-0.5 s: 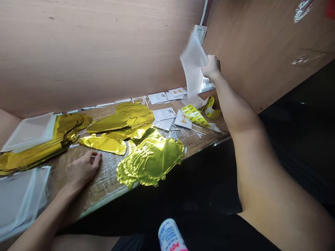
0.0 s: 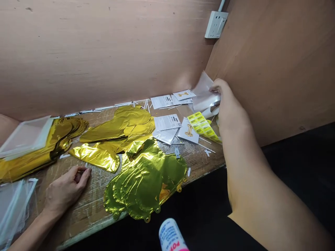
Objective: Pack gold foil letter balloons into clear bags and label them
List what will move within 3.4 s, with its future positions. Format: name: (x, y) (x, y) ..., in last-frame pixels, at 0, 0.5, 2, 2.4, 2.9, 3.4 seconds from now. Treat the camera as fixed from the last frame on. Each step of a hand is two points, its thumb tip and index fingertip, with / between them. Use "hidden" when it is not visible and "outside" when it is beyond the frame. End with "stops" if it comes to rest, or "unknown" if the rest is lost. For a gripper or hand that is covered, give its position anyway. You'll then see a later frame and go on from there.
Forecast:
small pile of folded white cards: (173, 99) (173, 99) (150, 103) (190, 102) stops
small pile of folded white cards: (167, 128) (167, 128) (167, 128) (167, 128) (162, 92) (176, 102)
folded card with gold letter I: (189, 130) (189, 130) (189, 130) (189, 130) (189, 130) (186, 118)

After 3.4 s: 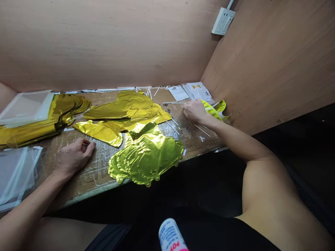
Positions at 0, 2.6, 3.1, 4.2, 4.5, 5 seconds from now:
stack of gold foil balloons with tabs: (147, 157) (147, 157) (147, 157) (147, 157) (147, 157) (153, 163)
folded gold foil balloon: (99, 132) (99, 132) (97, 133) (106, 132) (97, 145) (98, 170)
right hand: (183, 109)/(185, 109) (200, 124)/(201, 119) (178, 125)/(179, 125) (111, 113)/(112, 114) (118, 139)/(120, 141) (113, 170)/(120, 160)

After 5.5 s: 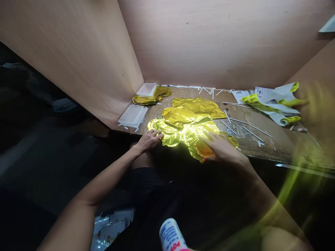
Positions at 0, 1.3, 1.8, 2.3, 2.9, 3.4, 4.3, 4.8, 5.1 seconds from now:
stack of gold foil balloons with tabs: (196, 137) (193, 131) (175, 127) (171, 126) stops
flat stack of gold foil balloons: (194, 110) (194, 110) (184, 101) (175, 99) stops
folded gold foil balloon: (166, 132) (175, 123) hidden hidden hidden hidden hidden hidden hidden
left hand: (157, 138)/(163, 135) (189, 147)/(190, 136) (174, 138)/(177, 130) (168, 111)/(169, 108) (178, 102)/(176, 106) stops
right hand: (200, 154)/(195, 136) (201, 132)/(207, 125) (177, 119)/(185, 113) (216, 125)/(233, 112) (187, 93)/(188, 89) (182, 84)/(182, 87) (189, 87)/(191, 88) (211, 87)/(210, 87) (215, 87)/(215, 88)

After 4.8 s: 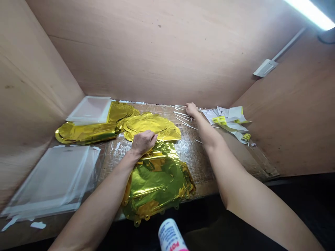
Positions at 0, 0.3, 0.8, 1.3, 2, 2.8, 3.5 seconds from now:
bunch of thin white straws: (183, 115) (184, 116) (184, 116) (185, 118) (201, 138) (201, 138) (210, 151)
right hand: (187, 107)/(185, 107) (189, 107)/(189, 107) (185, 104)/(185, 107) (177, 107)/(177, 108) (204, 119)/(204, 116) (193, 112)/(196, 112) (202, 143)/(197, 140)

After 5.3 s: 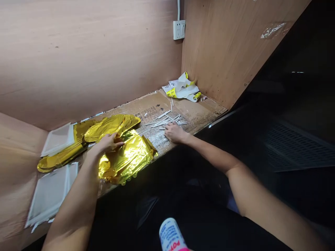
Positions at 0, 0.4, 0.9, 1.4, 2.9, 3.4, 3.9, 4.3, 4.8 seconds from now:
stack of gold foil balloons with tabs: (128, 158) (122, 153) stops
bunch of thin white straws: (167, 121) (171, 124) (174, 122) (175, 121) (172, 120) stops
thick stack of printed letter I cards: hidden hidden hidden hidden hidden (323, 65) (251, 150) (201, 162) (152, 160)
left hand: (122, 145)/(116, 136) (178, 135)/(163, 119) (178, 125)/(169, 111) (175, 126)/(167, 111) (195, 133)/(202, 131) (196, 136)/(199, 134) (223, 146)/(224, 141) (199, 151)/(206, 147) (148, 146)/(155, 140)
right hand: (164, 136)/(167, 135) (171, 102)/(173, 101) (179, 110)/(177, 111) (196, 107)/(197, 108) unknown

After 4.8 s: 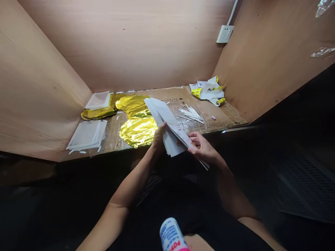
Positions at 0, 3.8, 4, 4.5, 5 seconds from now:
thick stack of printed letter I cards: (170, 127) (230, 119) stops
thin batch of printed letter I cards: hidden (120, 158) (147, 152) (179, 149) (178, 152)
thin yellow pen-like tool: hidden (158, 125) (173, 139) (196, 157) hidden
left hand: (166, 121)/(172, 121) (95, 138)/(114, 127) (128, 125)/(142, 121) (178, 152)/(175, 144) (177, 154)/(177, 148)
right hand: (186, 149)/(188, 137) (141, 133)/(148, 137) (155, 145)/(156, 148) (190, 158)/(191, 156) (191, 163)/(182, 156)

